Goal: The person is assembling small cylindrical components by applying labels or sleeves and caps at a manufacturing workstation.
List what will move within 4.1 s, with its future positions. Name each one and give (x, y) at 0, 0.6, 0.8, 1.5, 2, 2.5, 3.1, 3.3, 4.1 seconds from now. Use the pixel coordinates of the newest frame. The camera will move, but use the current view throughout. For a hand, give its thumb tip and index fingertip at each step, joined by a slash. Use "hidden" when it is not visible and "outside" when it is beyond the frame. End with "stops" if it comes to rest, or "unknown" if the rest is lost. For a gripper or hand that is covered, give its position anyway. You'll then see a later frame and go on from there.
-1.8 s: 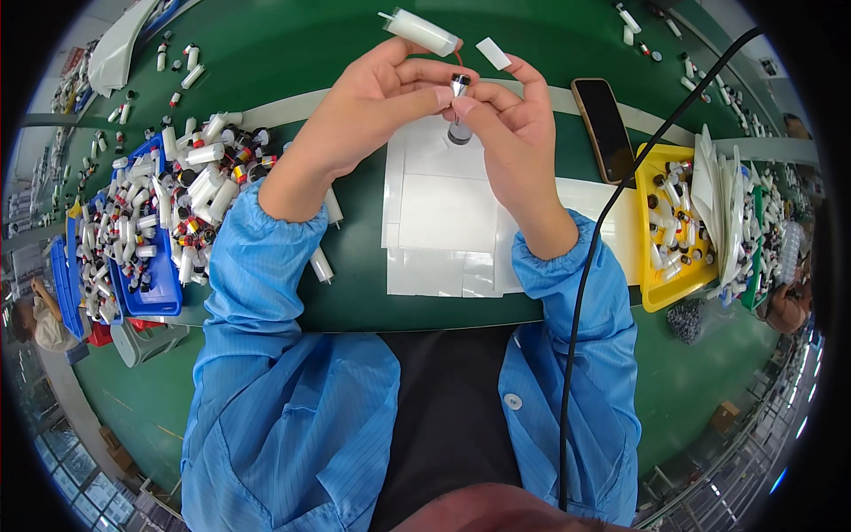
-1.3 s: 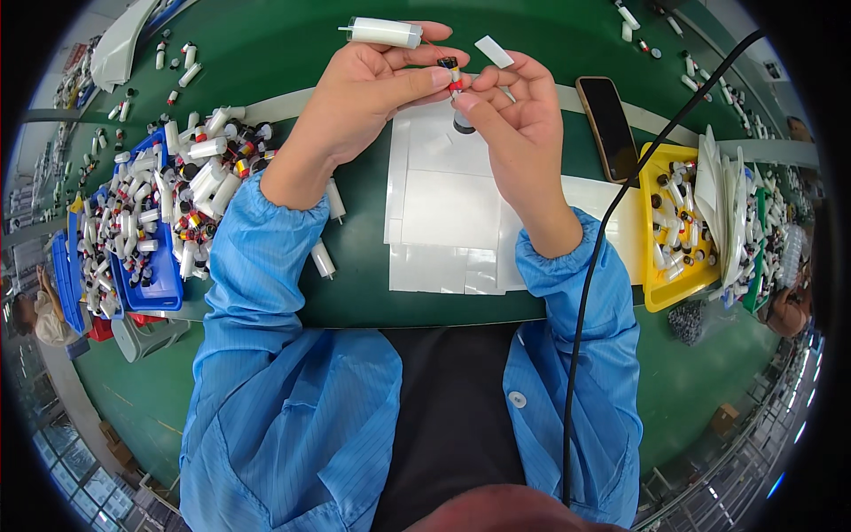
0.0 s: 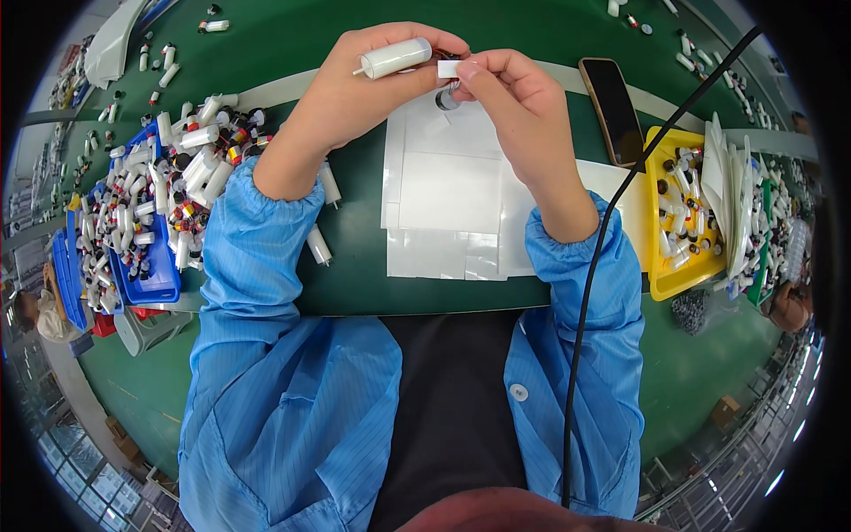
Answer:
white cylinder with wired battery and cap: hidden hidden hidden hidden outside outside outside (373, 20) outside
small white adhesive pad: hidden hidden hidden hidden (443, 139) (427, 141) (493, 88) (475, 26) (470, 36)
left hand: (436, 72)/(456, 49) (446, 75)/(457, 57) (447, 75)/(462, 54) outside (437, 58)/(449, 35) outside outside outside/(405, 8) (439, 56)/(454, 19)
right hand: (468, 69)/(459, 66) (466, 71)/(462, 65) (471, 70)/(473, 50) (435, 128)/(445, 125) (448, 141)/(455, 125) (429, 160)/(432, 135) (465, 133)/(515, 92) (424, 114)/(487, 53) (448, 89)/(480, 55)

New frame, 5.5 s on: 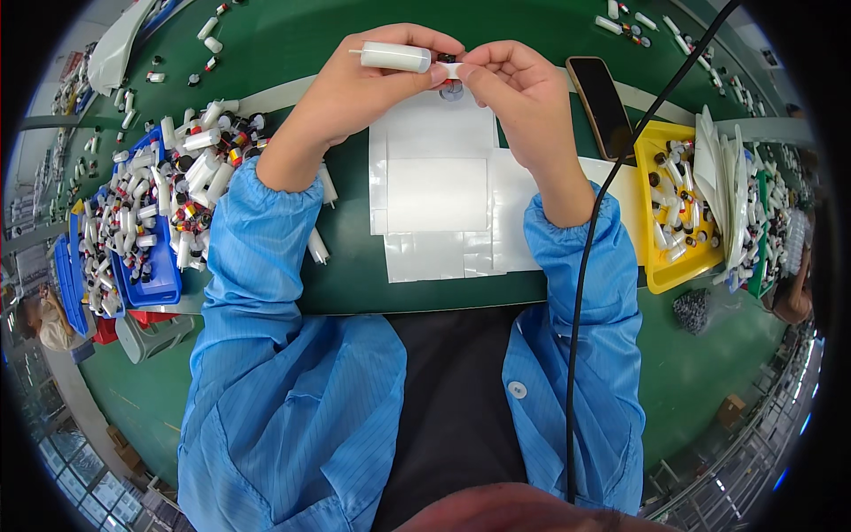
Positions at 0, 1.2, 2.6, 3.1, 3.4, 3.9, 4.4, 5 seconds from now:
white cylinder with wired battery and cap: hidden hidden (376, 42) (435, 4) (416, 4) (425, 12) (494, 35) (488, 36)
small white adhesive pad: hidden hidden (431, 66) (467, 36) (465, 32) (473, 42) hidden hidden
left hand: (442, 75)/(452, 49) outside (365, 22)/(394, 44) (446, 70)/(452, 33) (433, 58)/(440, 22) (437, 58)/(448, 30) (463, 106)/(480, 82) (454, 88)/(472, 70)
right hand: (465, 72)/(467, 60) (425, 117)/(428, 118) (413, 122)/(437, 82) (450, 83)/(468, 53) (441, 83)/(466, 51) (475, 61)/(490, 36) (487, 52)/(532, 4) (484, 52)/(516, 7)

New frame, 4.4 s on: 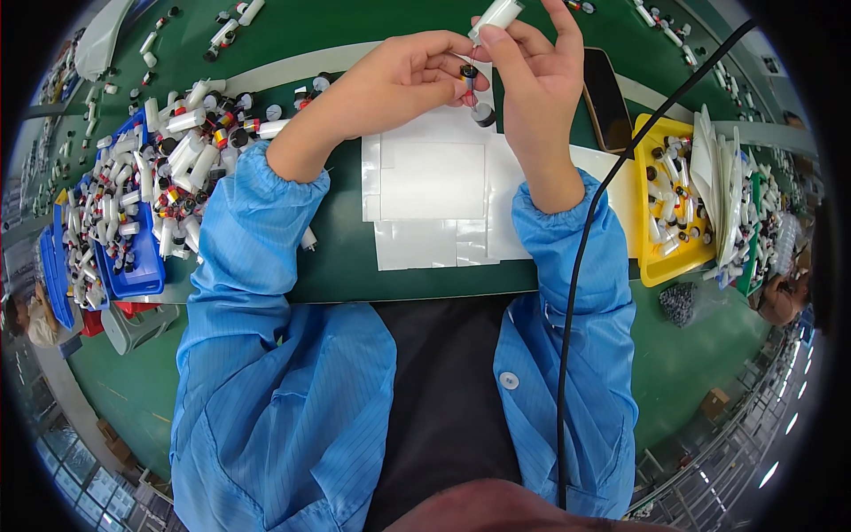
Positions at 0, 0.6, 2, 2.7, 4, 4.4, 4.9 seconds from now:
white cylinder with wired battery and cap: (496, 19) (490, 19) (498, 9) (503, 18) outside outside hidden
white cylinder with wired battery and cap: hidden hidden hidden hidden outside (391, 18) (397, 38)
left hand: (462, 87)/(482, 64) (454, 68)/(473, 52) (452, 66)/(464, 29) (450, 54)/(466, 28) outside outside/(420, 22) (391, 16)/(420, 41)
right hand: (492, 33)/outside (489, 33)/outside (480, 46)/(470, 40) (466, 52)/(464, 40) (401, 173)/(410, 153) (406, 173)/(409, 156) (407, 151)/(409, 138)

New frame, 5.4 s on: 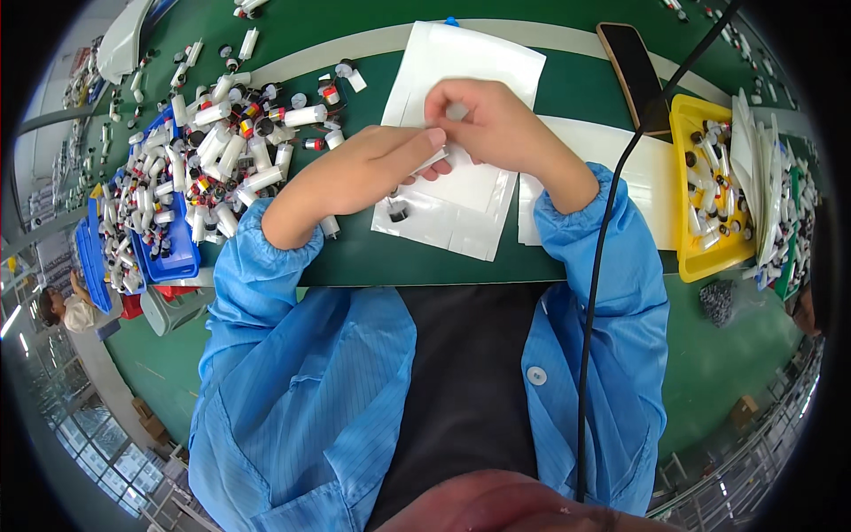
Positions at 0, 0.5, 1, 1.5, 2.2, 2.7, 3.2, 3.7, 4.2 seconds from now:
white cylinder with wired battery and cap: (428, 160) outside outside outside outside outside outside stops
small white adhesive pad: hidden (499, 37) (502, 16) (517, 15) (533, 18) (521, 26) (507, 32) (499, 30) (499, 27)
left hand: (440, 132)/(440, 167) outside outside (490, 40)/(504, 5) (479, 17)/outside (488, 24)/(510, 2) (494, 27)/outside (493, 24)/(508, 4) (495, 30)/(509, 8)
right hand: (437, 119)/(438, 114) (505, 35)/(516, 22) (477, 64)/outside (499, 66)/outside (524, 37)/outside (547, 26)/outside (532, 31)/outside (521, 33)/outside (516, 32)/outside

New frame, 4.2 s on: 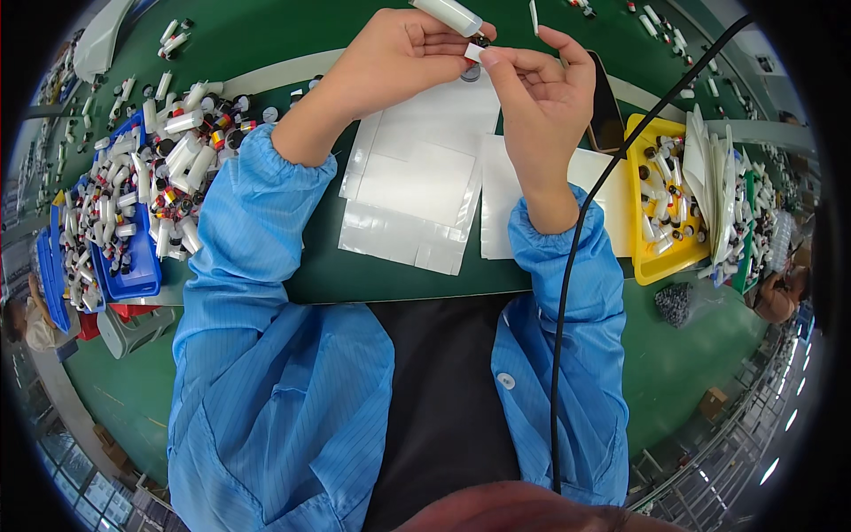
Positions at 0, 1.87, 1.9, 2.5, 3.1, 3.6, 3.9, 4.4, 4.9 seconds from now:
white cylinder with wired battery and cap: hidden outside outside outside (444, 6) (461, 12) (463, 13) (449, 31) hidden
small white adhesive pad: (535, 16) (542, 20) (545, 21) (539, 14) (491, 44) (470, 62) (471, 59) hidden hidden
left hand: (471, 55)/(485, 36) outside outside (464, 47)/(481, 26) (463, 47)/(478, 19) (467, 61)/(489, 30) (470, 65)/(489, 31) (453, 35)/outside outside
right hand: (491, 59)/(537, 29) (475, 71)/(531, 34) (473, 71)/(534, 34) (486, 63)/(528, 30) (506, 61)/(515, 47) (491, 63)/(487, 56) (490, 59)/(488, 54) (490, 55)/(477, 55) (432, 175)/(429, 152)

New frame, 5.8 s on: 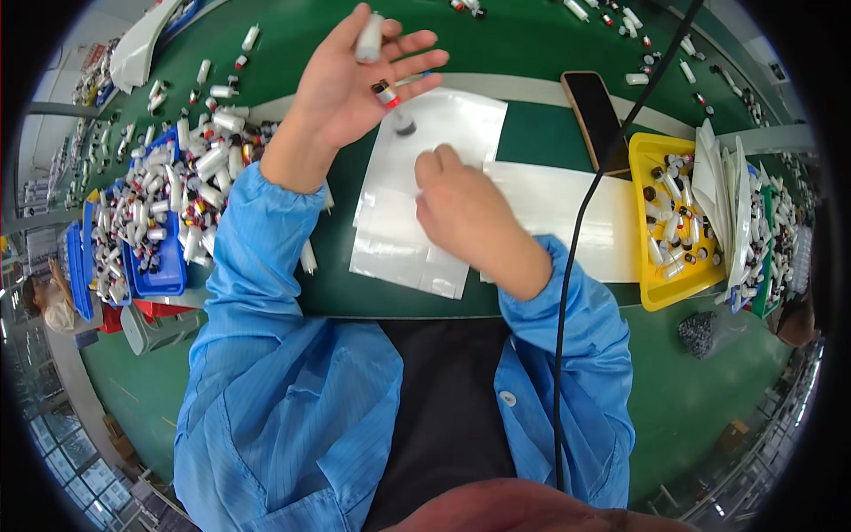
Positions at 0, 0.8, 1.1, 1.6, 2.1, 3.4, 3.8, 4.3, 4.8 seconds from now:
white cylinder with wired battery and cap: (370, 37) (435, 45) (427, 49) (399, 51) (425, 69) (415, 79) (308, 26) hidden hidden
white cylinder with wired battery and cap: hidden hidden hidden hidden hidden hidden (347, 2) (346, 3) (393, 49)
small white adhesive pad: hidden (508, 57) (507, 59) (493, 62) (494, 92) hidden hidden hidden hidden
small white adhesive pad: hidden hidden hidden hidden hidden hidden hidden (438, 193) (471, 62)
left hand: (363, 8)/(392, 31) (458, 88)/(479, 57) (462, 91)/(475, 58) (443, 66)/(459, 48) (463, 91)/(483, 76) (467, 102)/(480, 69) (281, 45)/(277, 24) (336, 9)/outside (384, 22)/(418, 47)
right hand: (429, 195)/(431, 182) (476, 102)/(507, 74) (478, 103)/(508, 73) (484, 101)/(504, 75) (518, 95)/(509, 88) (485, 90)/(476, 85) (443, 199)/(446, 191) (453, 196)/(452, 179) (433, 136)/(481, 81)

